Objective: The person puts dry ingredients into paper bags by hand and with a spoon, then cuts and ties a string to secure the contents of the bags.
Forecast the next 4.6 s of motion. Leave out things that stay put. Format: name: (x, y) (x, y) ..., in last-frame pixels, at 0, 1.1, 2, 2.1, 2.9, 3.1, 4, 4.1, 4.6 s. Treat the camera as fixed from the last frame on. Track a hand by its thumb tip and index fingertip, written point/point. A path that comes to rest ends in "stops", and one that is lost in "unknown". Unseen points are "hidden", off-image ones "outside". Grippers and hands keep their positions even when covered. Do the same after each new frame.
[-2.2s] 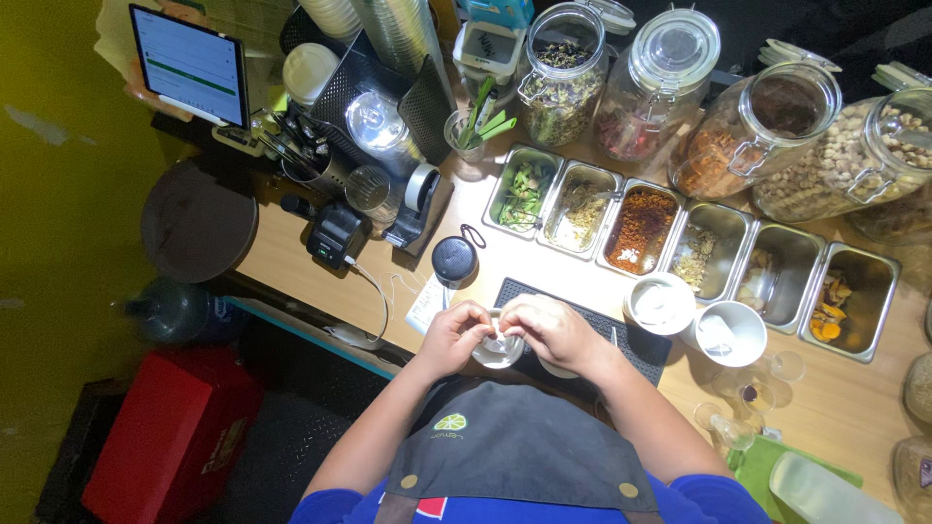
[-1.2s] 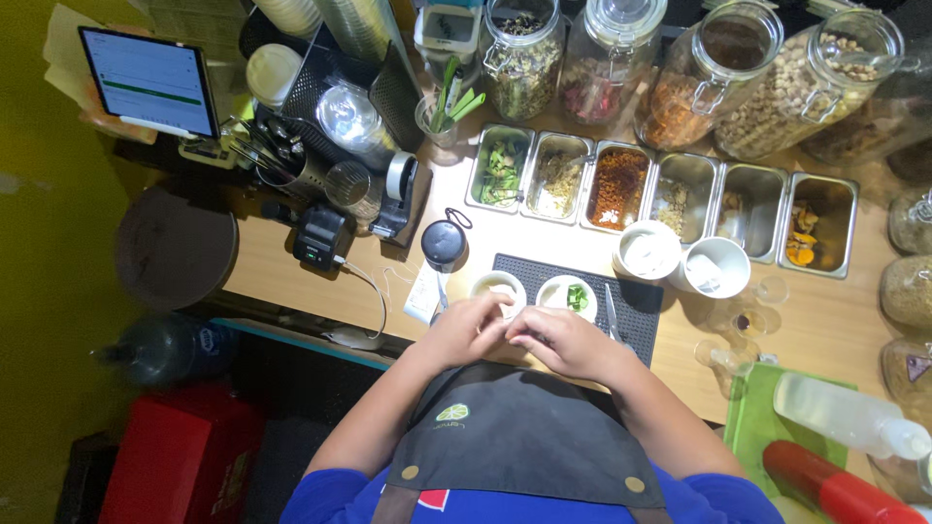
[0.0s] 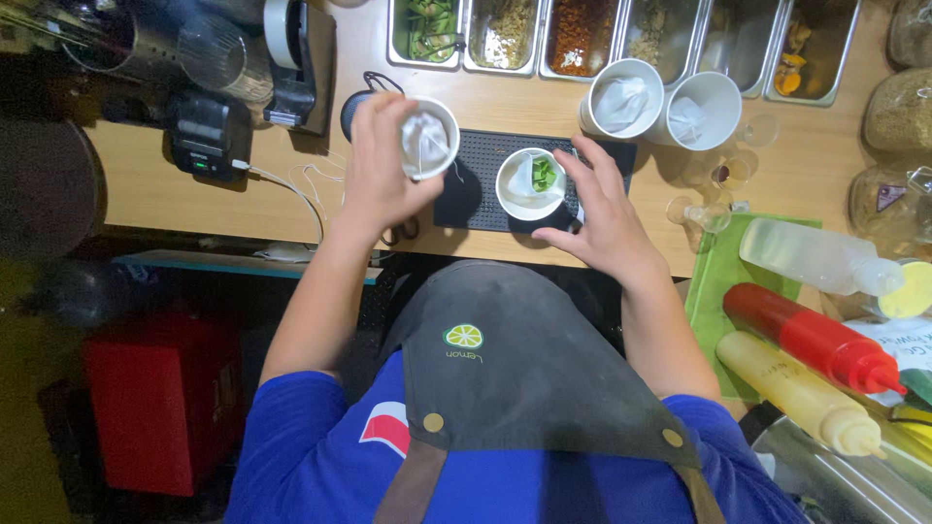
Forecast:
white paper cup: (422, 141) (437, 78) stops
white paper cup: (530, 185) (530, 185) (545, 176) (531, 164) (533, 143) (534, 137) (546, 131) (549, 129) (565, 56)
white drawstring paper tea bag: (424, 141) (441, 75) stops
white paper tea bag with green leaves and orange shavings: (534, 176) (529, 169) (549, 167) (535, 153) (535, 128) (535, 121) (545, 120) (551, 120) (575, 50)
left hand: (433, 167)/(409, 103) (506, 164)/(515, 155) (539, 212)/(531, 132) (543, 191)/(526, 127) unknown
right hand: (538, 237)/(560, 156) (541, 195)/(545, 185) unknown

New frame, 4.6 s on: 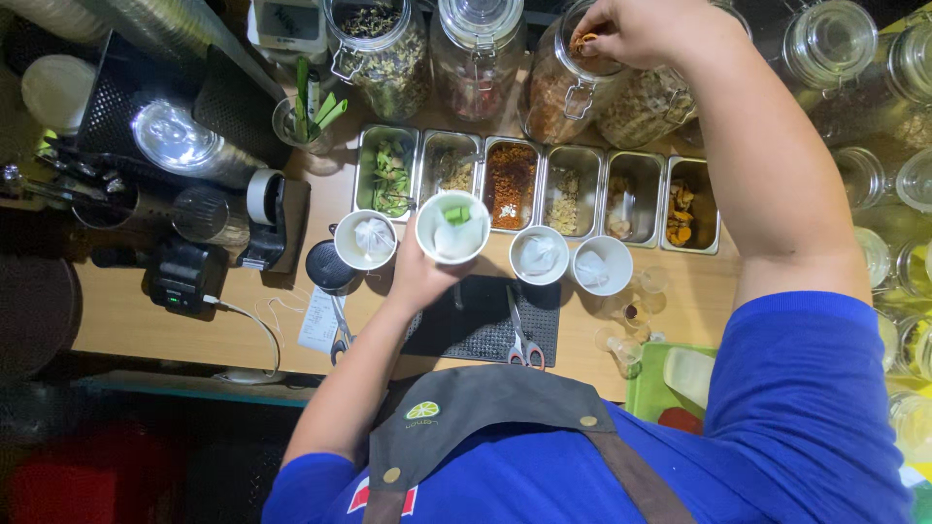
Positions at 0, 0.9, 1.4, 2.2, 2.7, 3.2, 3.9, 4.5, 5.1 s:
white paper cup: (451, 229) (519, 132) (511, 137) (493, 151) (479, 167) (485, 188) (490, 205) (483, 214) (490, 215)
white paper tea bag with green leaves and orange shavings: (456, 226) (521, 126) (514, 135) (493, 150) (480, 158) (489, 178) (495, 199) (488, 208) (495, 208)
pinch of dried orange shavings: (587, 44) (594, 10) (529, 105) (500, 130) (480, 147) (489, 174) (499, 191) (491, 202) (496, 202)
left hand: (475, 260)/(444, 207) (526, 181)/(493, 90) (521, 182)/(485, 96) (507, 195)/(466, 109) (503, 212)/(452, 123) (501, 229)/(455, 142) (496, 246)/(464, 158) (490, 256)/(456, 173) (496, 256)/(462, 173)
right hand: (591, 53)/(581, 34) (606, 12)/(590, 5) (538, 117)/(515, 100) (514, 146)/(499, 142) (529, 161)/(487, 162) (514, 176)/(499, 157) (525, 181)/(507, 155) (505, 175)/(511, 166) (513, 186)/(497, 176)

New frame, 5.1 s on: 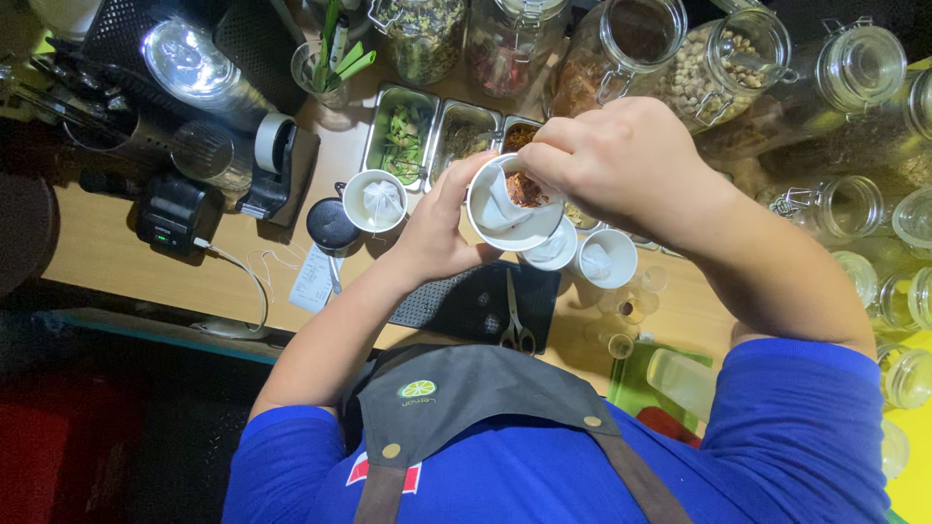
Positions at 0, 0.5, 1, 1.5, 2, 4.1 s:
white paper cup: (514, 202) (514, 188) (520, 202) (524, 199) (516, 185) (460, 232)
white paper tea bag with green leaves and orange shavings: (518, 196) (517, 183) (524, 195) (527, 189) (518, 175) (465, 227)
pinch of dried orange shavings: (527, 189) (524, 175) (532, 188) (534, 182) (528, 170) (467, 219)
left hand: (508, 246)/(492, 155) (514, 236)/(488, 140) (519, 250)/(496, 156) (522, 238)/(499, 154) (514, 224)/(489, 140) (475, 265)/(449, 193)
right hand: (547, 175)/(533, 162) (539, 143)/(551, 131) (551, 184)/(535, 167) (540, 166)/(557, 151) (540, 154)/(547, 146) (628, 48)/(639, 49)

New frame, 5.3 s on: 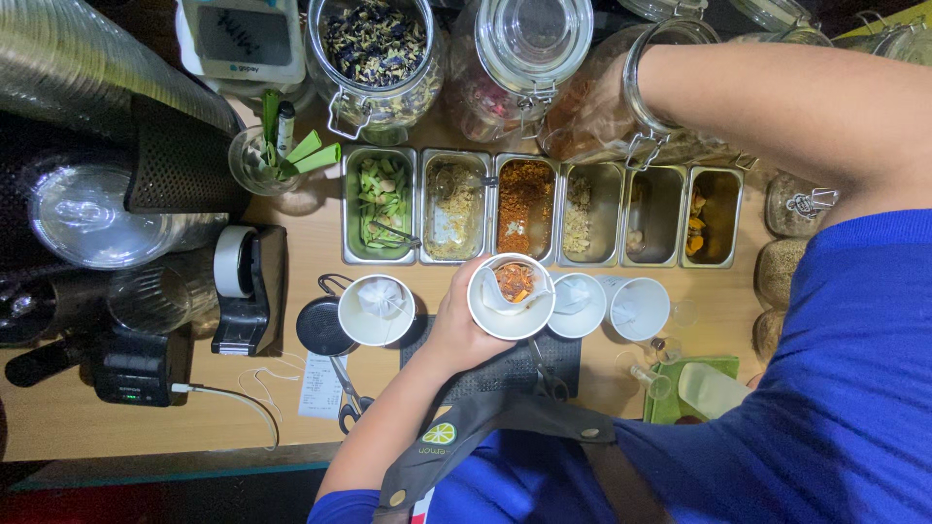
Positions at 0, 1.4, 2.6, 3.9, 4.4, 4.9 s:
white paper cup: (511, 297) (494, 273) (521, 240) (421, 370) (398, 410) (400, 407)
white paper tea bag with green leaves and orange shavings: (513, 287) (502, 277) (532, 243) (418, 397) (391, 425) (390, 432)
pinch of dried orange shavings: (513, 279) (502, 268) (532, 234) hidden hidden hidden
pinch of dried orange shavings: hidden (636, 67) hidden hidden hidden (389, 419)
left hand: (524, 333)/(486, 257) (517, 321)/(475, 251) (535, 284)/(499, 217) (445, 407)/(391, 372) (384, 447)/(371, 421) (378, 423)/(370, 420)
right hand: (558, 136)/(556, 132) (650, 72)/(644, 51) unknown

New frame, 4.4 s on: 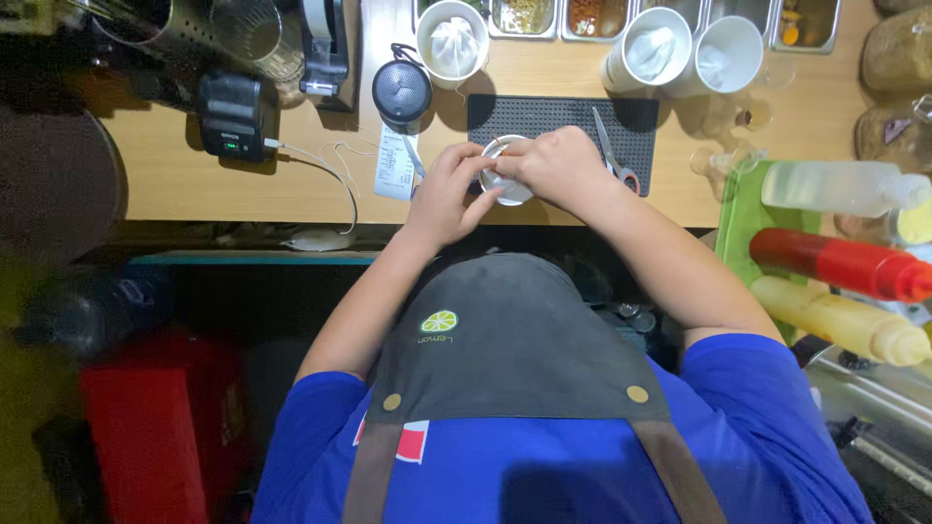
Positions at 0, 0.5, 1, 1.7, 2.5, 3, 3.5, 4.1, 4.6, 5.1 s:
white paper cup: (507, 170) (507, 172) (507, 172) (507, 172) (507, 172) (511, 160) (542, 118) (550, 139) (544, 130) (530, 129)
white paper tea bag with green leaves and orange shavings: (504, 175) (504, 178) (507, 173) (505, 169) (502, 170) (514, 150) (546, 103) (550, 121) (547, 114) (536, 116)
pinch of dried orange shavings: hidden (504, 163) (508, 167) (505, 163) (511, 152) (515, 146) (546, 96) (548, 116) (545, 109) (535, 109)
left hand: (497, 195)/(488, 160) (491, 169)/(484, 164) (491, 169)/(485, 162) (488, 165)/(483, 160) (487, 163)/(486, 157) (516, 194)/(488, 117) (564, 129)/(531, 80) (560, 137)/(533, 93) (559, 134)/(533, 91) (561, 145)/(522, 96)
right hand: (515, 171)/(501, 166) (513, 174)/(508, 171) (523, 173)/(517, 163) (520, 167)/(520, 161) (523, 170)/(509, 169) unknown

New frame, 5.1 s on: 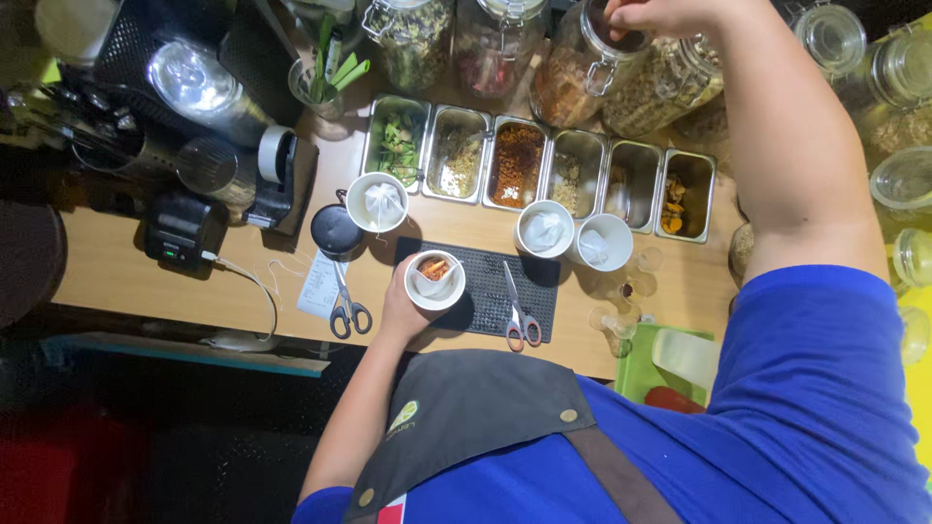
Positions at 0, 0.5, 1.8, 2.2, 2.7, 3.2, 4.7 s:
white paper cup: (434, 281) (416, 273) (416, 273) (418, 288) (483, 367) (538, 427) (475, 359)
white paper tea bag with green leaves and orange shavings: (434, 274) (409, 267) (392, 275) (404, 283) (398, 318) (445, 325) (474, 305)
pinch of dried orange shavings: (434, 268) (409, 263) (390, 269) (405, 282) (398, 319) (448, 324) (477, 303)
left hand: (455, 300)/(423, 256) (397, 302)/(386, 275) (382, 278)/(375, 267) (385, 287)/(384, 278) (379, 291)/(379, 292) (425, 303)/(423, 303) (448, 287)/(449, 284)
right hand: (615, 30)/(609, 31) (522, 125)/(512, 120) (405, 273)/(402, 267) (400, 316)/(426, 262) (477, 400)/(509, 356) (563, 428)/(568, 410) (481, 399)/(513, 358)

